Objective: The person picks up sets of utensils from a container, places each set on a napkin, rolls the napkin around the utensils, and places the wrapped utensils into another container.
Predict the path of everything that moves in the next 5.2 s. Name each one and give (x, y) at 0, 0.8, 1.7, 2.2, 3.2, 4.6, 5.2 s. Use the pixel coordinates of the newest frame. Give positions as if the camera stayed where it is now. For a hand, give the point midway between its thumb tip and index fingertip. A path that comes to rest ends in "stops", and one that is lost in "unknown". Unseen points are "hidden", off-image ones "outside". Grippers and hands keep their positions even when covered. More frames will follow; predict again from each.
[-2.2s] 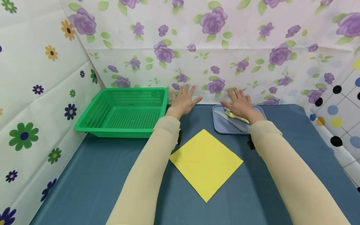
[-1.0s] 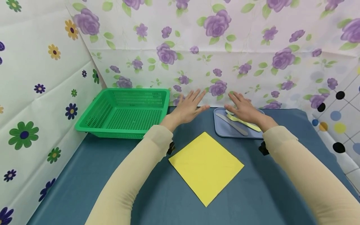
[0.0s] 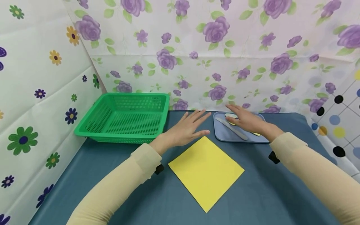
right hand: (222, 112) (224, 116) (226, 119) (227, 122) (227, 125) (229, 127) (230, 128)

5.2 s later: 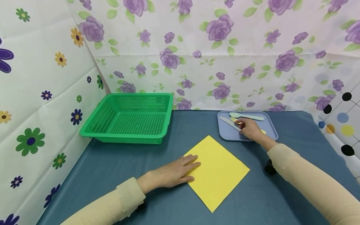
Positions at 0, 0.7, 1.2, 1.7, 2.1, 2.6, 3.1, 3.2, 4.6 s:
pale gray-blue plastic knife: (235, 126) (235, 126) (236, 127) (239, 124) (239, 122) (236, 120) (233, 118) (232, 117) (222, 124)
right hand: (234, 127) (233, 127) (234, 128) (235, 123) (235, 122) (232, 119) (229, 117) (229, 117) (219, 124)

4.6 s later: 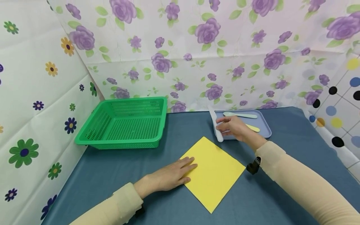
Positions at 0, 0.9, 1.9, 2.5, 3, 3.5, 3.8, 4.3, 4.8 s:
pale gray-blue plastic knife: (215, 124) (209, 128) (203, 133) (201, 139) (200, 142) (199, 144) (199, 145) stops
right hand: (213, 124) (206, 128) (201, 134) (199, 139) (198, 142) (197, 144) (196, 145) stops

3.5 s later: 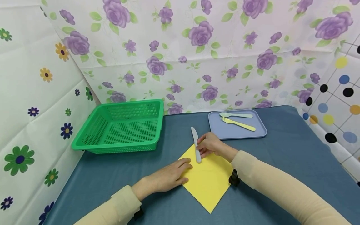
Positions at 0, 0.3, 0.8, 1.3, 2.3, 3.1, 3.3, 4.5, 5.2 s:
right hand: (194, 145) (193, 146) (194, 147) (195, 148) (195, 148) (195, 149) (195, 148) (199, 138) (205, 129)

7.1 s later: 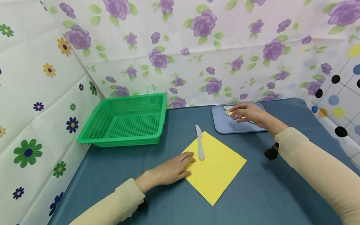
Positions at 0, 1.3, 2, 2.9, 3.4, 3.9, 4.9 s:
yellow plastic fork: (232, 114) (232, 114) (232, 114) (243, 118) (243, 119) (243, 119) (243, 116)
right hand: (227, 111) (234, 107) (237, 110) (237, 115) (236, 117) (237, 118) (237, 113)

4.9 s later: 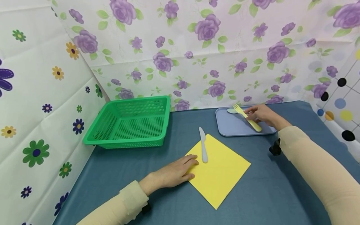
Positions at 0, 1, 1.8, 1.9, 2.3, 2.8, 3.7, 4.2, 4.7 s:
yellow plastic fork: (247, 117) (240, 117) (234, 120) (233, 120) (228, 123) (224, 127) (213, 138) (211, 140) (209, 143)
right hand: (241, 116) (234, 114) (229, 117) (228, 118) (224, 120) (220, 123) (210, 135) (207, 137) (206, 140)

